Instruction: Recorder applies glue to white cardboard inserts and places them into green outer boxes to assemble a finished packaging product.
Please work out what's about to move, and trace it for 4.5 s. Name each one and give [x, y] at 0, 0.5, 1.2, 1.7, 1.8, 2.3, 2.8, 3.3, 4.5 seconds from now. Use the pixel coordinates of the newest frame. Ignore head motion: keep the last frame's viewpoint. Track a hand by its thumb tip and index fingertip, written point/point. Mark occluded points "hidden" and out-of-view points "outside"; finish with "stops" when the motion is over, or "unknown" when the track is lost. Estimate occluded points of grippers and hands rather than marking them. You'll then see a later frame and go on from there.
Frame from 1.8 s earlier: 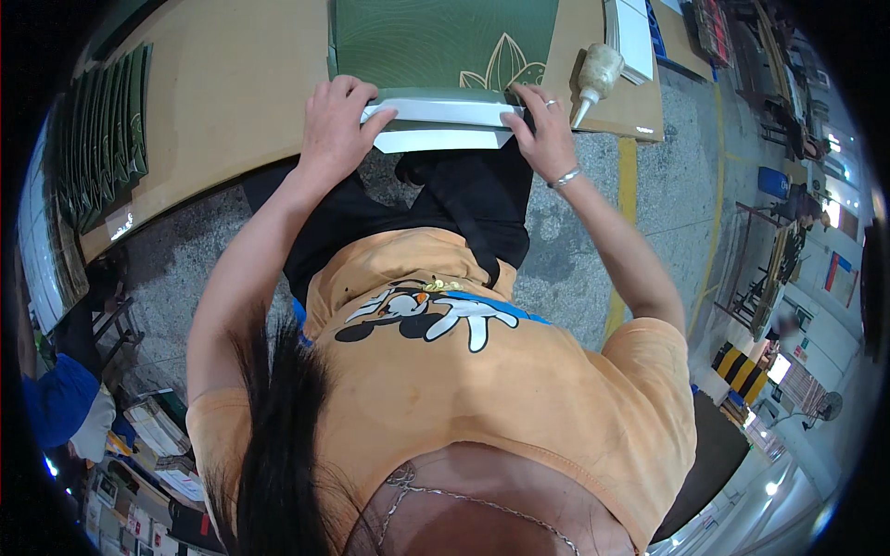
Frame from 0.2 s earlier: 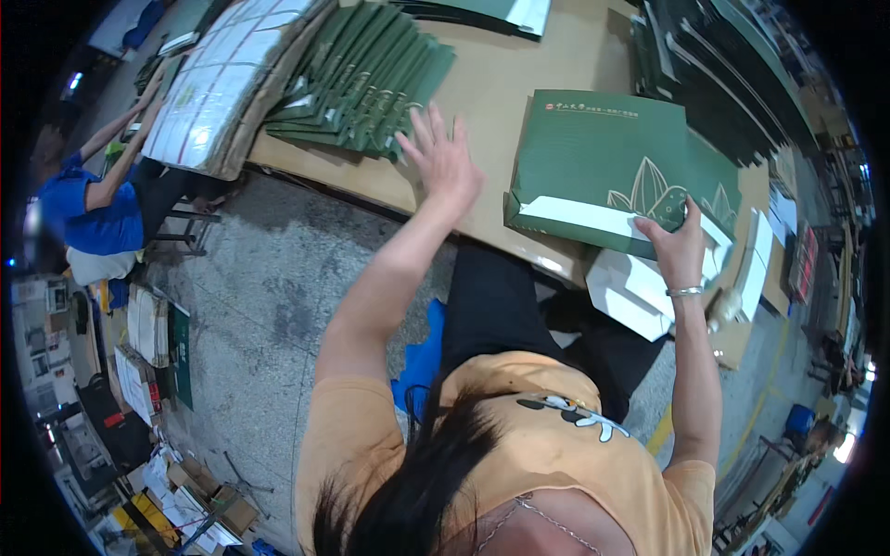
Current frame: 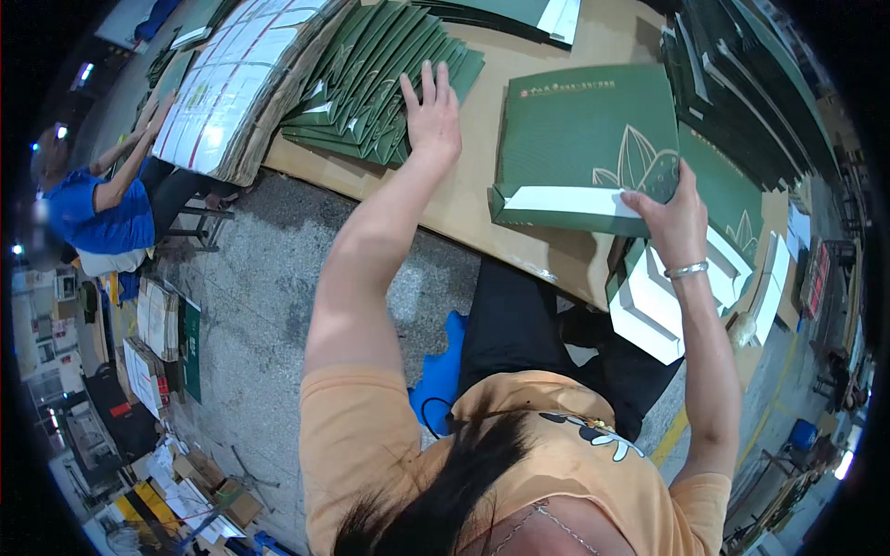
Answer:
green paper bag with white flaps: [587, 150] [477, 90] hidden hidden hidden hidden hidden hidden hidden
green paper bag with white flaps: [723, 199] [723, 199] [709, 204] [674, 230] [668, 229] [676, 238] [671, 241] [667, 243] [673, 223]
plastic glue squeeze bottle: [743, 331] [743, 331] [743, 331] [727, 327] [725, 324] [746, 317] [686, 252] [692, 248] [671, 284]
left hand: [442, 121]/[438, 90] [437, 113]/[443, 78] [665, 205]/[682, 187] [616, 226]/[614, 222] [613, 224]/[610, 218] [614, 233]/[607, 229] [618, 234]/[615, 232] stops
right hand: [629, 196]/[681, 165] [452, 135]/[494, 121] [722, 275]/[730, 243] [743, 313]/[745, 331] [734, 313]/[732, 331] [751, 323]/[745, 300] [660, 260]/[681, 236] [669, 251]/[683, 239] [652, 290]/[665, 274]

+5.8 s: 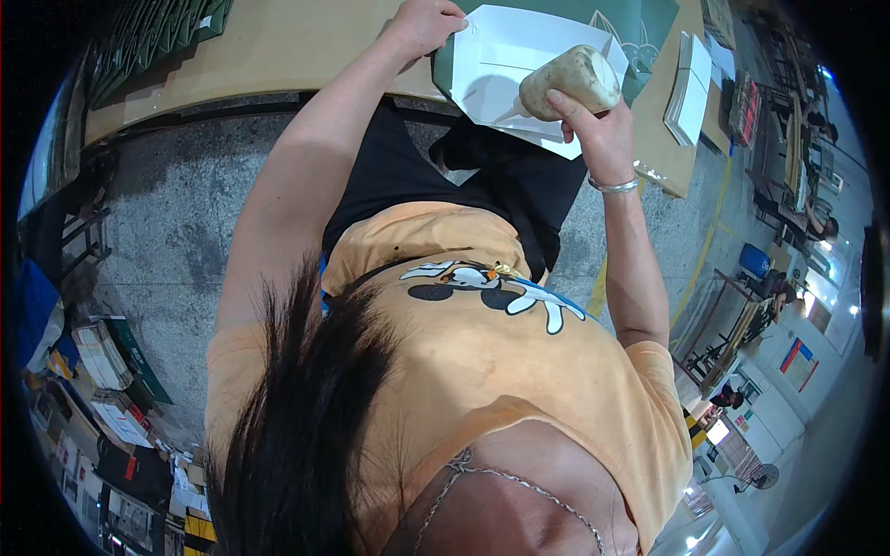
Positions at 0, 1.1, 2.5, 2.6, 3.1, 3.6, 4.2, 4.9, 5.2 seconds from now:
green paper bag with white flaps: [542, 21] [531, 33] [527, 26] [527, 21] [530, 20] [527, 20] [518, 18] [521, 11] [517, 35]
plastic glue squeeze bottle: [570, 85] [650, 128] [691, 127] [693, 127] [697, 70] [693, 59] [663, 135] [661, 127] [661, 127]
left hand: [462, 25]/[461, 26] [453, 23]/[452, 21] [454, 19]/[453, 18] [453, 23]/[449, 25] [450, 27]/[448, 30] [449, 28]/[447, 30] [441, 30]/[444, 32] [410, 82]/[430, 47] [428, 99]/[429, 72]
right hand: [551, 94]/[560, 91] [627, 128]/[638, 124] [677, 121]/[680, 124] [681, 121]/[682, 121] [675, 61]/[682, 64] [669, 51]/[679, 56] [680, 109]/[664, 120] [593, 94]/[582, 72] [575, 134]/[567, 110]

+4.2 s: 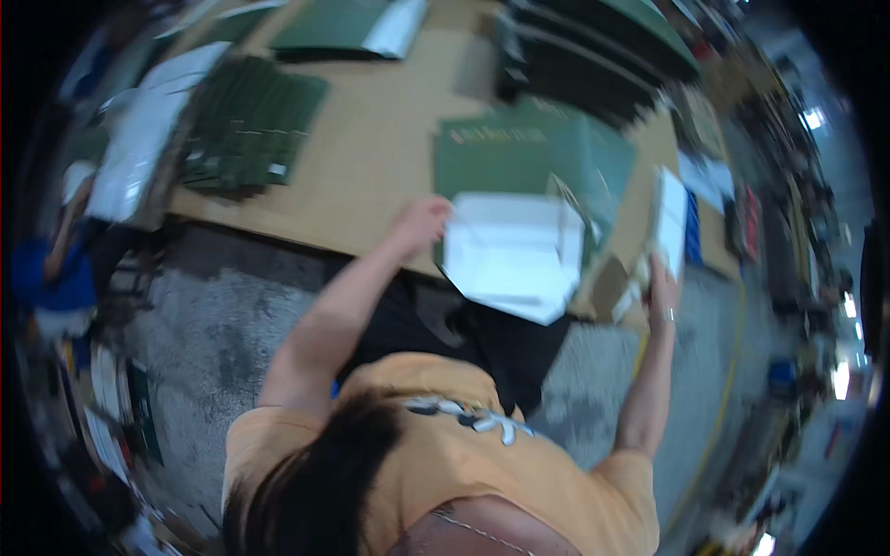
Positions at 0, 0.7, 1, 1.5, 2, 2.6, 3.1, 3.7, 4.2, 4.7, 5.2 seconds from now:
green paper bag with white flaps: [508, 197] [510, 198] [504, 220] [494, 227] [507, 227] [506, 222] [516, 218] [512, 207] [510, 213] [474, 179] [403, 136]
left hand: [448, 213]/[452, 214] [423, 256]/[439, 228] [436, 272]/[439, 249] [434, 277]/[439, 252] [404, 307]/[432, 253] [438, 281]/[438, 255] [452, 289]/[451, 255] [457, 267]/[458, 253] [480, 275]/[478, 248] [417, 222]/[408, 191] [310, 159]/[308, 132]
right hand: [654, 250]/[644, 266] [575, 258]/[564, 239] [562, 298]/[554, 277] [564, 294]/[552, 265] [543, 333]/[546, 283] [532, 309]/[551, 277] [519, 306]/[543, 284] [495, 284]/[528, 275] [536, 285]/[575, 279] [512, 232]/[555, 220] [454, 179]/[502, 159]

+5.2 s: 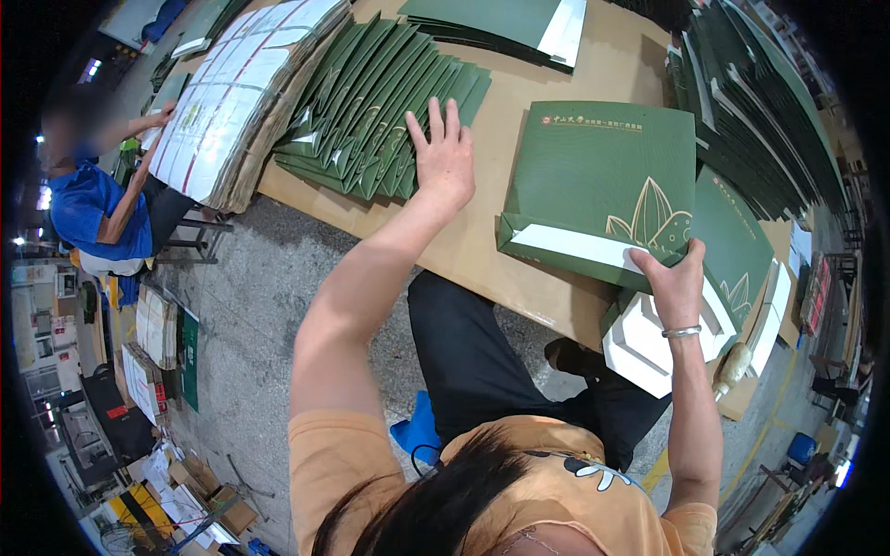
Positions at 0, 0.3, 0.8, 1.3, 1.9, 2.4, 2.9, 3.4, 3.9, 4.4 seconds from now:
green paper bag with white flaps: [602, 192] [545, 156] [482, 132] [470, 108] hidden hidden hidden hidden hidden hidden
green paper bag with white flaps: [726, 243] [726, 243] [726, 243] [726, 243] [726, 243] [726, 243] [726, 243] [726, 243] [712, 264] [684, 279]
left hand: [456, 163]/[458, 129] [439, 145]/[448, 123] [434, 147]/[434, 131] [449, 168]/[453, 144] [493, 327]/[489, 306] [526, 330]/[522, 306] [545, 356]/[541, 349] [532, 342]/[531, 331] [598, 340]/[605, 318] [565, 318]/[562, 291]
right hand: [635, 251]/[679, 241] [583, 209]/[627, 208] [482, 181]/[519, 175] [493, 228]/[515, 214] [729, 276]/[726, 263] [659, 279]/[681, 260] [670, 292]/[688, 280] [659, 291]/[682, 277] [703, 258]/[703, 245] [660, 323]/[669, 298]

